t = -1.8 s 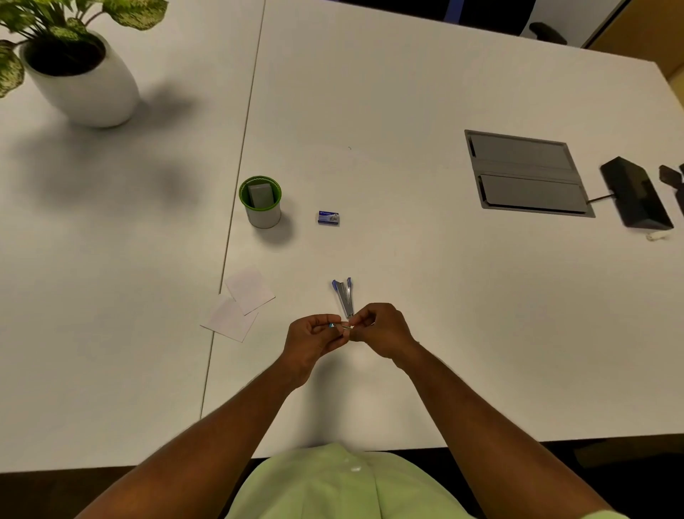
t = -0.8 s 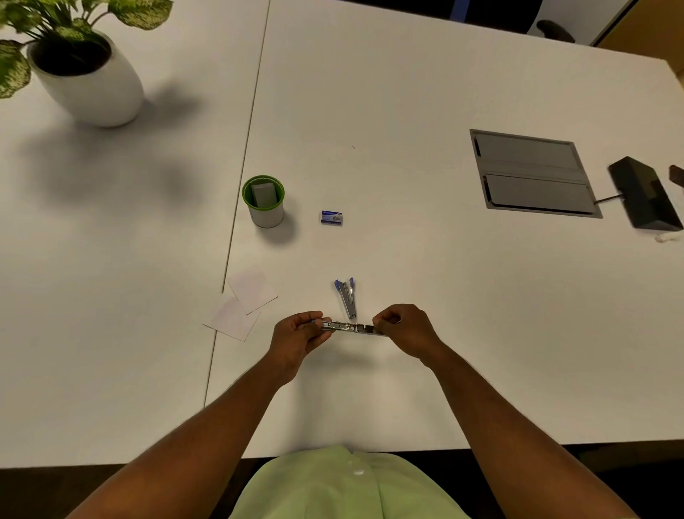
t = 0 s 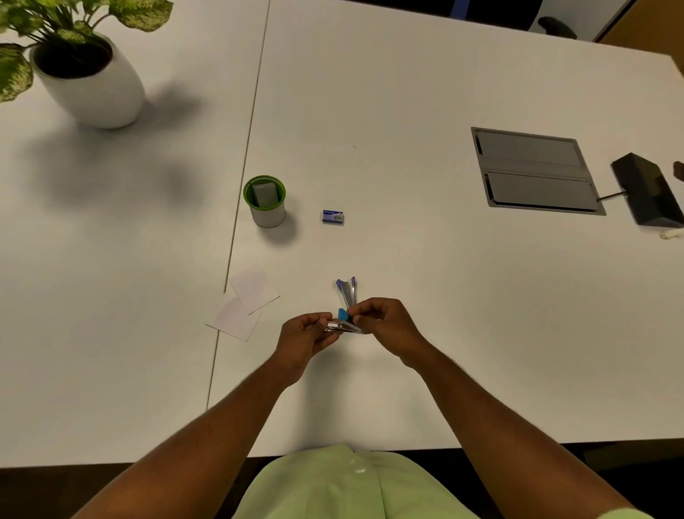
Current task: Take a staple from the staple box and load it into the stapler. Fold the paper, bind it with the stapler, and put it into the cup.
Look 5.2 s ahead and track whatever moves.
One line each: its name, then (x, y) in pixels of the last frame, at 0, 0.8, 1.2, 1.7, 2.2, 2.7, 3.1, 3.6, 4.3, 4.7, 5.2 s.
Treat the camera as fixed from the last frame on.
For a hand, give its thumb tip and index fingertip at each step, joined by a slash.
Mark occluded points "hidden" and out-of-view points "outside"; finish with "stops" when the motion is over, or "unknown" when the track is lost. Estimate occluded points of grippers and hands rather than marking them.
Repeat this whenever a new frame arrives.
light blue and silver stapler: (344, 324) (347, 322) (349, 324) (349, 326) (350, 326) (351, 336) stops
small white paper square: (254, 290) (254, 290) (254, 290) (254, 290) (254, 290) (254, 290) (254, 290) (254, 290) (253, 286) (259, 294) (266, 299)
left hand: (324, 322)/(331, 318) (338, 317)/(339, 314) (336, 320)/(341, 316) (336, 327)/(339, 319) (335, 332)/(338, 319) (308, 330)/(302, 308) (268, 326)/(269, 311) (242, 307)/(230, 286) (251, 305)/(234, 277) (241, 294)/(242, 290) (252, 310)/(245, 282)
right hand: (357, 318)/(350, 313) (355, 319)/(354, 318) (353, 321)/(354, 319) (353, 327)/(355, 319) (352, 333)/(354, 316) (354, 343)/(354, 328) (358, 347)/(356, 335) (326, 312)/(327, 303) (267, 301)/(260, 265) (272, 293)/(267, 275) (287, 306)/(276, 283)

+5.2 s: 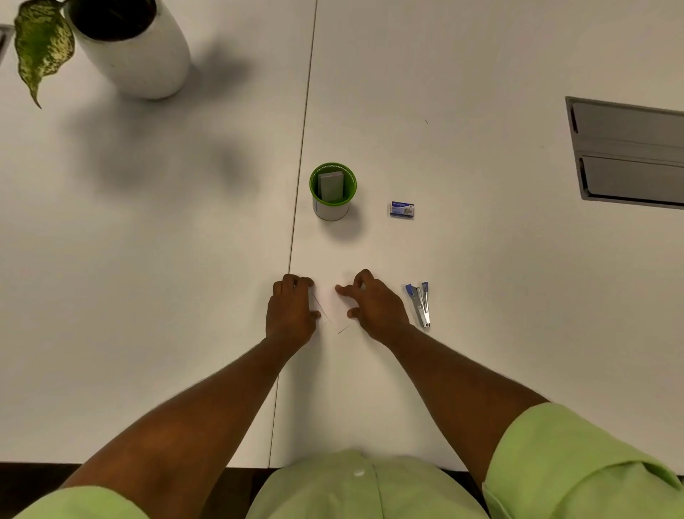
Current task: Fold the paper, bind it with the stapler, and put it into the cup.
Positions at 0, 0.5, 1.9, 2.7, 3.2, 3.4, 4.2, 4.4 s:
small white paper square: (332, 305) (352, 307) (403, 319) (451, 329) (448, 329) (446, 327) (450, 332) (447, 333)
left hand: (317, 315)/(309, 284) (339, 320)/(331, 297) (387, 318)/(386, 299) (429, 322)/(430, 316) (433, 318)/(426, 313) (430, 315)/(423, 312) (438, 309)/(435, 311) (436, 310)/(430, 314)
right hand: (353, 312)/(341, 286) (362, 312)/(371, 289) (409, 327)/(409, 303) (449, 328)/(456, 322) (447, 321)/(448, 319) (447, 319)/(447, 315) (446, 309)/(446, 314) (448, 317)/(442, 315)

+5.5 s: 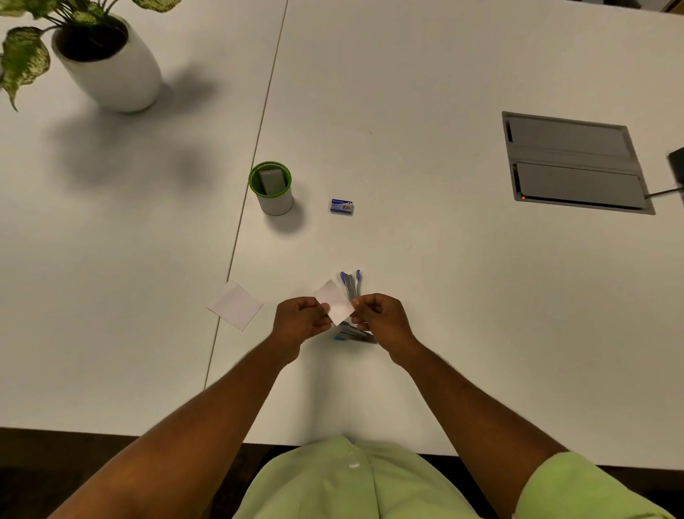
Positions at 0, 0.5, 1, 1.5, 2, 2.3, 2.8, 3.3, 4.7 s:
light blue and silver stapler: (356, 334) (353, 334) (356, 324) (344, 327) (350, 324) (351, 320) (350, 317) (345, 316) (398, 280)
small white paper square: (335, 302) (316, 316) (324, 315) (335, 312) (340, 314) (343, 314) (339, 310) (339, 314) (333, 281)
left hand: (327, 309)/(324, 311) (306, 315)/(306, 312) (314, 313)/(309, 309) (325, 311)/(322, 307) (330, 313)/(327, 310) (333, 313)/(330, 309) (336, 304)/(335, 308) (332, 299)/(336, 303) (323, 279)/(324, 276)
right hand: (356, 304)/(354, 303) (352, 345)/(358, 325) (357, 328)/(353, 319) (344, 320)/(339, 316) (337, 322)/(342, 311) (340, 317)/(346, 310) (334, 315)/(338, 309) (335, 312)/(342, 309) (390, 288)/(404, 281)

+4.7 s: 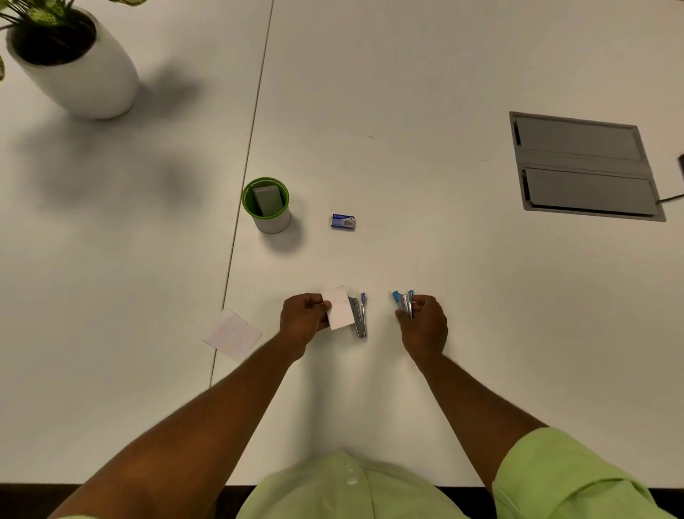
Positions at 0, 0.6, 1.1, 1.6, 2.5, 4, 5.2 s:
small white paper square: (338, 308) (341, 311) (357, 311) (357, 316) (356, 319) (380, 288) (359, 279)
left hand: (327, 307)/(328, 302) (327, 316)/(325, 307) (342, 319)/(345, 322) (347, 318)/(341, 317) (341, 318)/(345, 327) (358, 288)/(361, 286) (340, 274)/(341, 266)
right hand: (398, 312)/(413, 304) (347, 321)/(345, 310) (360, 325)/(362, 317) (355, 324)/(358, 321) (361, 318)/(357, 315) (383, 290)/(380, 281) (360, 287)/(371, 274)

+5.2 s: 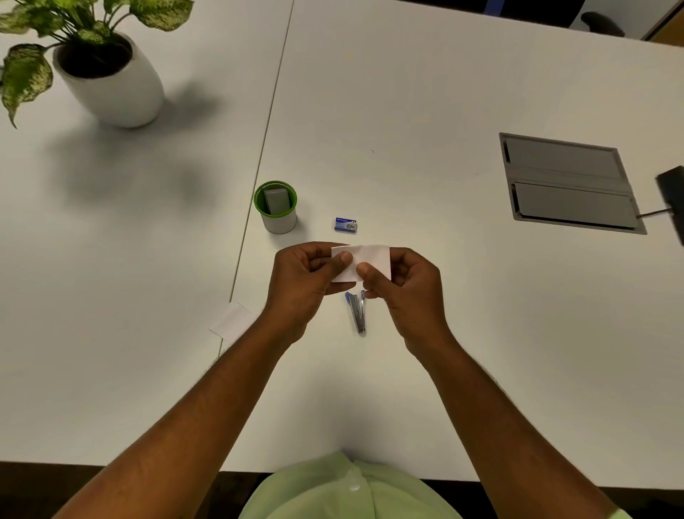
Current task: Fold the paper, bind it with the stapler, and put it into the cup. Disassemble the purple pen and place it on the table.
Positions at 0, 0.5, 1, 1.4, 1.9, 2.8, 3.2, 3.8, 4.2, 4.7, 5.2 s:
small white paper square: (361, 262) (343, 255) (311, 214) (279, 193) (275, 203) stops
left hand: (345, 255)/(346, 247) (320, 242)/(328, 239) (288, 249)/(276, 245) (289, 276)/(271, 250) (289, 278)/(272, 252) (313, 305)/(297, 274) (340, 316)/(332, 296) (346, 315)/(357, 309) (346, 314)/(356, 316) (341, 309)/(351, 303) (346, 303)/(362, 304)
right hand: (362, 265)/(372, 256) (366, 255)/(366, 250) (332, 214)/(331, 207) (296, 181)/(293, 181) (284, 188)/(276, 184) (360, 283)/(353, 279) (367, 318)/(370, 305) (348, 318)/(364, 307) (350, 316)/(367, 308) (348, 312)/(361, 303) (360, 315)/(358, 295)

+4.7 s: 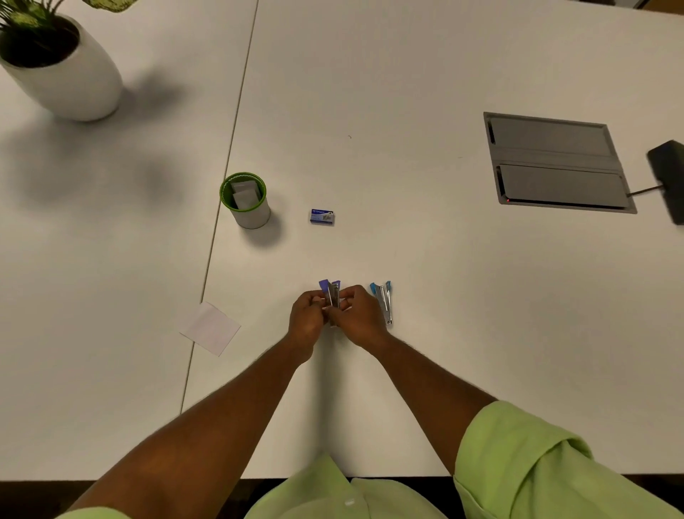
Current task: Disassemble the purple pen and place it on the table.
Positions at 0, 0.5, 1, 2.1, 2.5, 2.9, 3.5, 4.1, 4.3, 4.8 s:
purple and silver stapler: (331, 296) (332, 307) (334, 312) (337, 310) (325, 305) (330, 300) (335, 312) (341, 317) (345, 318) (345, 321)
left hand: (317, 306)/(328, 298) (322, 299)/(339, 299) (324, 298)/(341, 303) (323, 293)/(344, 296) (306, 288)/(321, 291) (310, 284)/(321, 285) (319, 291)/(322, 284) (324, 293)/(334, 287) (336, 293)/(343, 287) (335, 293)/(346, 288)
right hand: (324, 308)/(338, 298) (336, 311)/(334, 290) (334, 311)/(333, 294) (336, 303)/(335, 291) (329, 297)/(330, 288) (337, 290)/(346, 284) (345, 311)/(355, 312) (345, 296)/(355, 288) (337, 290)/(343, 292) (332, 287)/(335, 299)

